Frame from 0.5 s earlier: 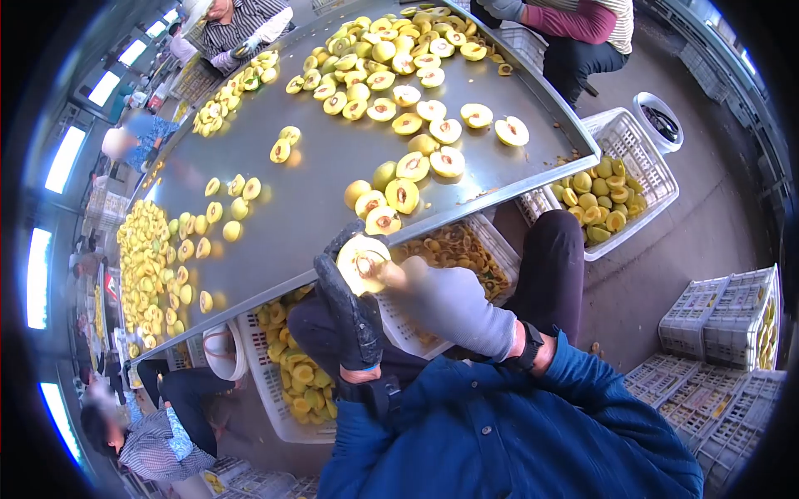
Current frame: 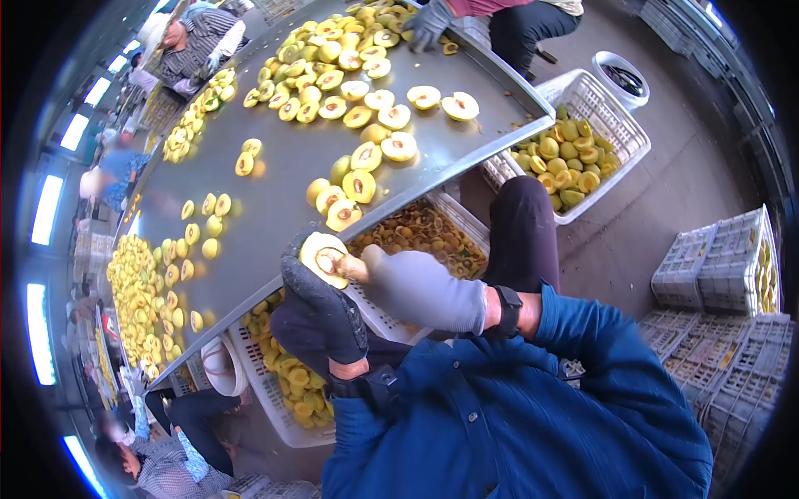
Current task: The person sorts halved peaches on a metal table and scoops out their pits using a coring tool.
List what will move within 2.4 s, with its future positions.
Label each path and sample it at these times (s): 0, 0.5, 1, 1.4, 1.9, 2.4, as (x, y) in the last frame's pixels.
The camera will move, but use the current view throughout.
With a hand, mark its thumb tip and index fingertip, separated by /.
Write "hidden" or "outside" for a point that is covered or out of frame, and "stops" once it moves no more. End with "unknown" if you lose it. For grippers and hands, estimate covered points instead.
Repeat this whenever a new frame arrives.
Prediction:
yellow peach half: (323, 258) (338, 226) (328, 263) (339, 258) (350, 250) (351, 246)
wooden-handled coring tool: (351, 267) (372, 241) (359, 265) (365, 264) (374, 253) (377, 253)
left hand: (336, 257)/(310, 240) (319, 233)/(327, 199) (334, 253)/(321, 237) (333, 262)/(319, 257) (325, 240)/(340, 234) (336, 235)/(341, 214)
right hand: (364, 286)/(376, 273) (362, 271)/(364, 270) (377, 277)/(385, 268) (375, 289)/(385, 271) (391, 270)/(398, 257) (376, 289)/(375, 281)

